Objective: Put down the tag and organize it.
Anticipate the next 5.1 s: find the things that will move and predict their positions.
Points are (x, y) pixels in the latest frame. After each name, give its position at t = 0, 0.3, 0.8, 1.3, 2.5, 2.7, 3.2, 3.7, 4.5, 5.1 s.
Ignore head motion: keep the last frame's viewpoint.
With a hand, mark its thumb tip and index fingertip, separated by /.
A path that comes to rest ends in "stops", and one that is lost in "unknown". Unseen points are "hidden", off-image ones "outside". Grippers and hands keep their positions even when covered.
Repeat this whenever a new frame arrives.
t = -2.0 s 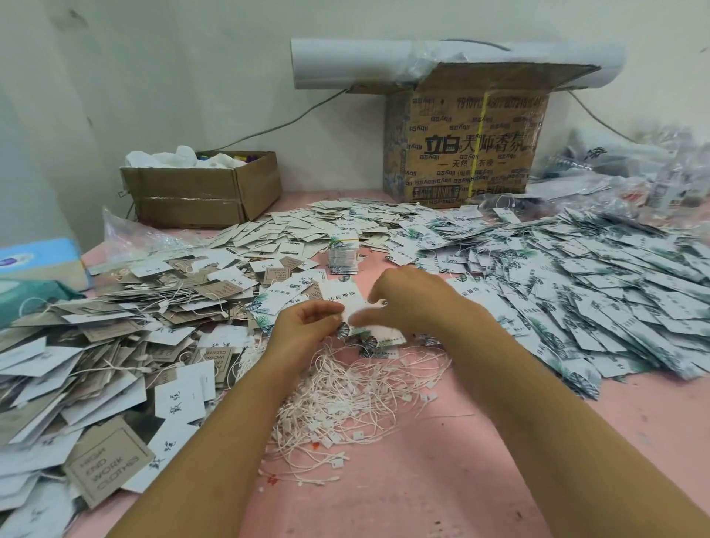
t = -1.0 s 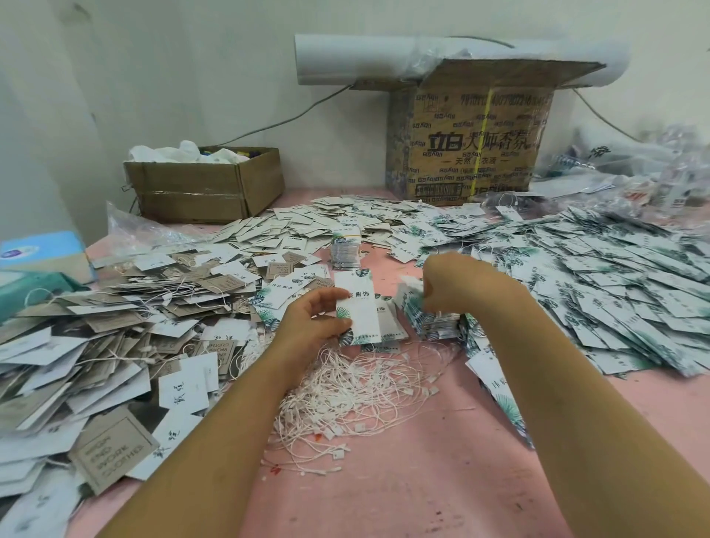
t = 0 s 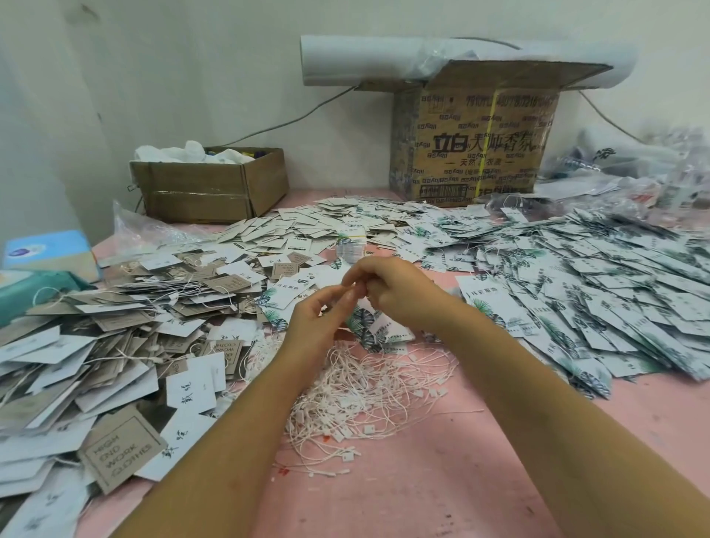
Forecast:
white leaf-print tag: (362, 316) (368, 325) (371, 324) (370, 323) (370, 306) (370, 305) (367, 298) (373, 297) (370, 300) (345, 303)
left hand: (358, 290)/(363, 289) (368, 301)/(381, 304) (383, 317)/(380, 317) (377, 330)/(374, 309) (367, 306)/(376, 270) (366, 302)/(375, 266) (365, 285)/(376, 258) (371, 274)/(377, 255) (356, 268)/(365, 256) (311, 272)/(316, 271)
right hand: (373, 281)/(346, 284) (356, 285)/(348, 279) (378, 279)/(374, 284) (374, 271)/(370, 276) (374, 262)/(369, 266) (376, 267)/(371, 272) (375, 256)/(373, 265) (376, 252)/(374, 258) (366, 257)/(364, 264) (391, 259)/(400, 270)

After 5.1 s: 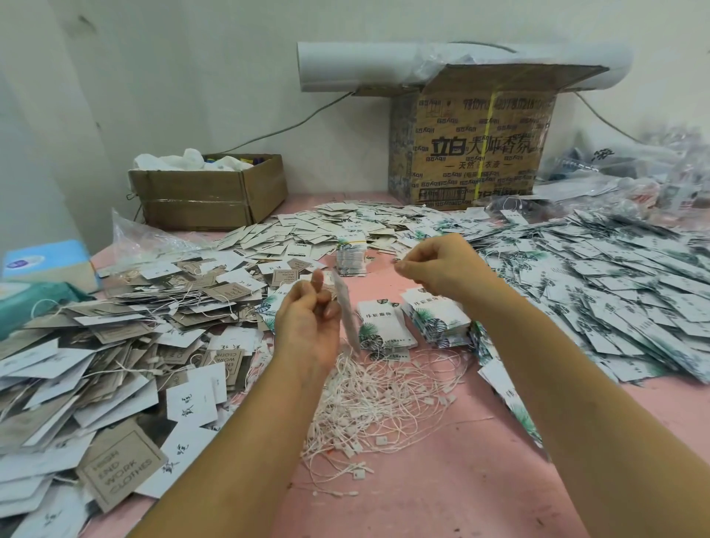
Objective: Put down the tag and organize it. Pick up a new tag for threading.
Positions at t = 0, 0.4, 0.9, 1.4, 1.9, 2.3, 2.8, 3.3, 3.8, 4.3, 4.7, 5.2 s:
white leaf-print tag: (346, 311) (339, 317) (361, 320) (363, 323) (364, 326) (366, 325) (365, 330) (382, 327) (373, 292) (363, 299) (352, 290) (373, 290)
white tag string: (364, 264) (362, 252) (373, 257) (371, 256) (372, 261) (372, 260) (368, 276) (370, 263) (374, 231) hidden hidden hidden
left hand: (311, 280)/(317, 279) (314, 269)/(312, 263) (364, 265)/(366, 256) (369, 258)/(369, 252) (376, 262)/(377, 259) (380, 263)/(378, 261) (380, 271)/(338, 261) (380, 272)/(356, 267) (389, 304)/(378, 243) (355, 269)/(372, 278) (340, 256)/(343, 285) (347, 259)/(359, 276)
right hand: (392, 265)/(401, 276) (414, 245)/(406, 252) (382, 254)/(383, 254) (381, 253)/(367, 246) (373, 255)/(367, 258) (376, 261)/(373, 260) (366, 271)/(372, 280) (378, 230)/(369, 231) (384, 214)/(377, 205) (374, 261)/(362, 261) (351, 273)/(349, 279) (366, 261)/(360, 269)

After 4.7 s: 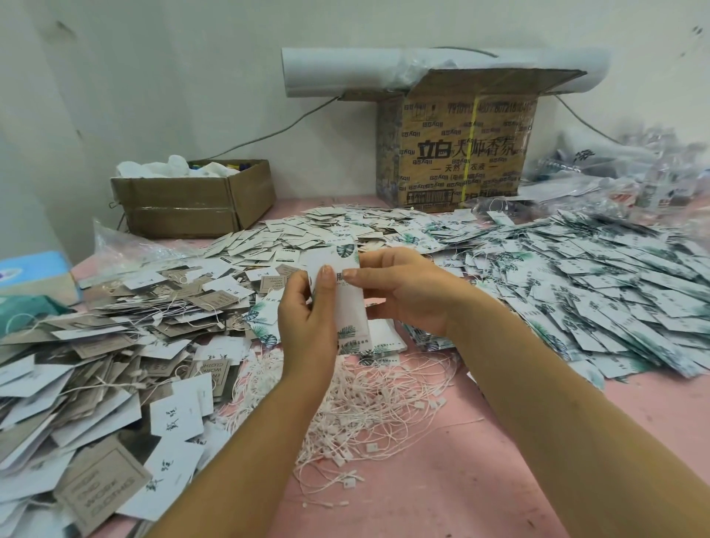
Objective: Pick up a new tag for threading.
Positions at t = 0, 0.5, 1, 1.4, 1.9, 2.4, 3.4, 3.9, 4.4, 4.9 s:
white leaf-print tag: (338, 296) (361, 296) (488, 266) (513, 309) hidden hidden hidden hidden hidden hidden
white leaf-print tag: hidden hidden (376, 325) (376, 325) (376, 325) (376, 325) (376, 325) (359, 323) (355, 325) (352, 323)
white tag string: hidden hidden hidden hidden (383, 315) (398, 282) hidden hidden hidden hidden
left hand: (326, 262)/(329, 291) (333, 264)/(346, 281) (399, 360)/(391, 359) (389, 370)/(387, 369) (385, 305)/(385, 314) (382, 321)/(388, 332) (358, 350)/(356, 349) (349, 347)/(356, 332) (343, 343)/(358, 342) (348, 339)/(358, 342)
right hand: (338, 279)/(335, 285) (353, 266)/(347, 274) (492, 246)/(490, 244) (515, 280)/(516, 286) (382, 330)/(375, 322) (405, 253)/(404, 263) (357, 326)/(355, 312) (356, 345)/(367, 332) (355, 346)/(364, 337) (355, 335)/(371, 340)

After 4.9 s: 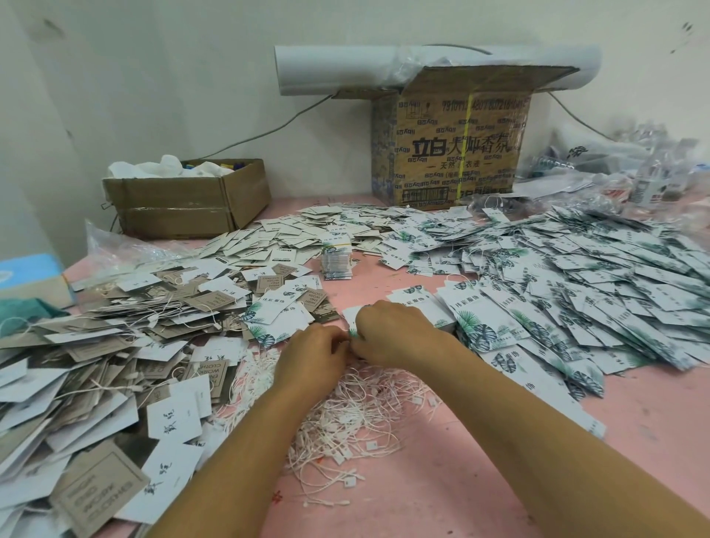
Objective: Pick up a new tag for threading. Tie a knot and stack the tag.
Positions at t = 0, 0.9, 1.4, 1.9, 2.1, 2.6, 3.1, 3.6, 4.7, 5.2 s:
white leaf-print tag: (352, 322) (329, 320) (350, 330) (347, 317) (341, 313) (357, 317) (380, 328) (367, 329) (376, 309) (366, 322)
translucent leaf-print tag: (420, 304) (409, 307) (409, 290) (332, 296) (328, 304) hidden hidden hidden hidden hidden
white tag string: hidden hidden hidden hidden hidden (358, 260) (357, 274) (353, 273) (354, 268) (341, 279)
left hand: (346, 337)/(356, 341) (330, 320)/(332, 304) (331, 318)/(338, 305) (330, 311)/(332, 274) (311, 287)/(328, 277) (353, 309)/(322, 264) (368, 299)/(356, 271) (362, 298)/(347, 271) (337, 277)/(352, 271) (352, 293)/(351, 286)
right hand: (353, 333)/(369, 338) (407, 336)/(418, 300) (418, 296)/(430, 309) (335, 300)/(330, 301) (335, 300)/(320, 296) (362, 260)/(360, 263) (353, 270)/(359, 272) (355, 273)/(353, 275) (358, 265)/(357, 270) (340, 277)/(343, 284)

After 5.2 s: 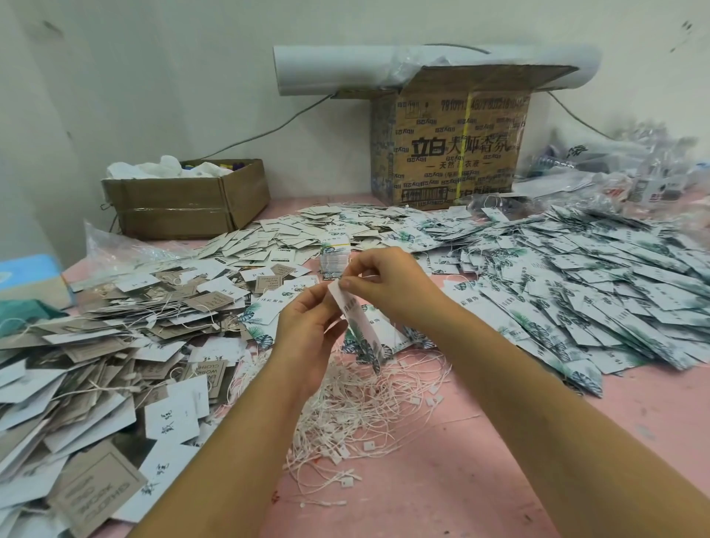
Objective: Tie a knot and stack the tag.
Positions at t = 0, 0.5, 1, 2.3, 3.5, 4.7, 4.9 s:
white leaf-print tag: (358, 323) (335, 309) (334, 319) (348, 330) (346, 328) (339, 298) (347, 304)
white tag string: (338, 280) (362, 268) (361, 251) (354, 280) (354, 270) (352, 266) (352, 256)
left hand: (349, 293)/(348, 286) (311, 279)/(329, 273) (313, 278)/(313, 265) (353, 281)/(355, 281) (354, 276)/(359, 279) (375, 288)/(352, 267) (377, 298)/(352, 263)
right hand: (337, 277)/(341, 284) (393, 249)/(397, 266) (409, 242)/(411, 249) (356, 278)/(350, 276) (356, 268)/(353, 269) (352, 254)/(353, 261) (363, 236)/(362, 244)

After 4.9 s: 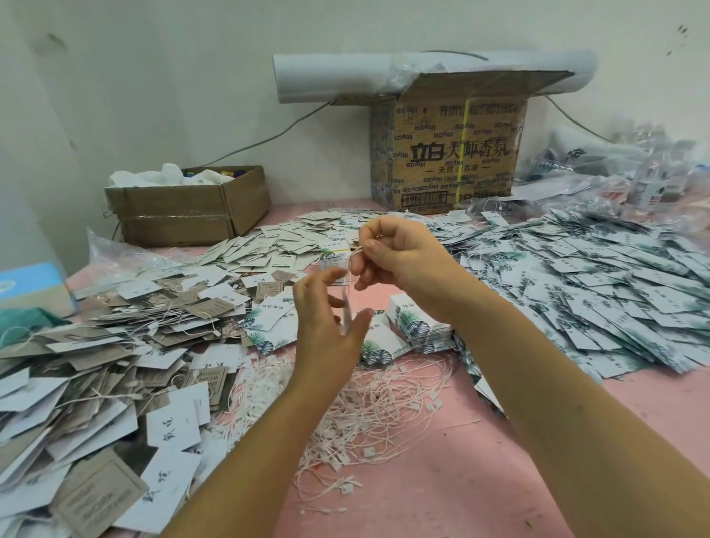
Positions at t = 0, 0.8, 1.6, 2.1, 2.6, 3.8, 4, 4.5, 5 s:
white leaf-print tag: (346, 311) (360, 315) (492, 309) hidden hidden hidden hidden hidden hidden
white tag string: hidden hidden hidden hidden (358, 368) (383, 277) (383, 265) hidden hidden
left hand: (376, 304)/(350, 270) (346, 289)/(327, 270) (369, 353)/(367, 328) (380, 358)/(370, 325) (357, 374)/(358, 357) (365, 348)/(359, 356) (365, 355)/(359, 367) (363, 358)/(366, 334) (368, 359)/(371, 329)
right hand: (361, 243)/(360, 251) (355, 296)/(352, 303) (484, 285)/(489, 294) (399, 294)/(390, 280) (369, 378)/(362, 365) (389, 258)/(379, 267) (387, 263)/(379, 269) (392, 368)/(392, 335) (399, 339)/(402, 336)

